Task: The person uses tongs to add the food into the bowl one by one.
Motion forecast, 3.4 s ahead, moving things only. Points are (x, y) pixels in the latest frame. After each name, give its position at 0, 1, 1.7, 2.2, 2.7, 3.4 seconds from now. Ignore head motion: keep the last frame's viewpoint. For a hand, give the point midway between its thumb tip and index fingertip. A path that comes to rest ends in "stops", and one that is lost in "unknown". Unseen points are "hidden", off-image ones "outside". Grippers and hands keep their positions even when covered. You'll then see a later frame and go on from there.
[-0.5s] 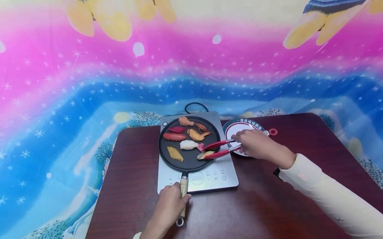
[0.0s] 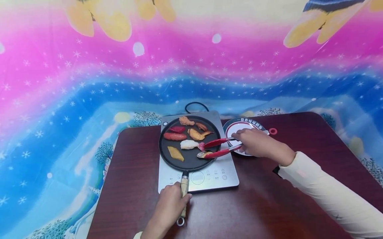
red and metal tongs: (232, 143) (248, 137) (258, 148) (256, 150) (256, 151) (256, 153)
right hand: (239, 145) (253, 137) (268, 152) (264, 153) (267, 153) (269, 155)

